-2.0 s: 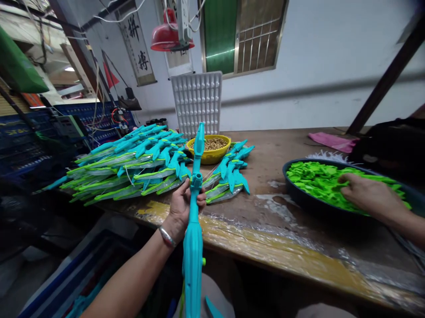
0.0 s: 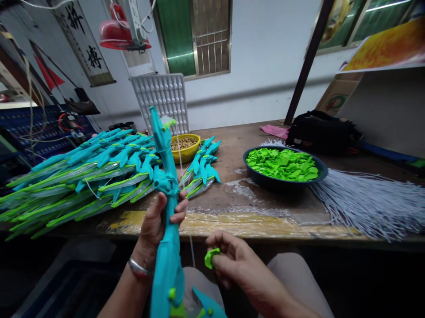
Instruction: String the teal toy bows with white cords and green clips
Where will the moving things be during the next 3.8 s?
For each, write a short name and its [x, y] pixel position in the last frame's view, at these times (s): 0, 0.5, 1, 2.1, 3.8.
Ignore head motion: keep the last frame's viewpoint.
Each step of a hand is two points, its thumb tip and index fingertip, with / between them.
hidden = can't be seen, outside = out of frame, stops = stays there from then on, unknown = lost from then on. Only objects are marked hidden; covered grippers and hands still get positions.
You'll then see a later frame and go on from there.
teal toy bow with white string: [171, 212] [183, 222] [187, 206] [208, 241] [206, 258]
green plastic clip: [211, 257] [206, 248] [211, 201] [222, 223] hidden
left hand: [168, 192]/[179, 189] [177, 197]/[195, 203] [184, 185]/[204, 206] [217, 229]/[230, 246] [209, 276]/[204, 264]
right hand: [212, 262]/[210, 246] [206, 249]/[207, 245] [209, 204]/[213, 200] [220, 228]/[205, 200] [187, 273]/[188, 265]

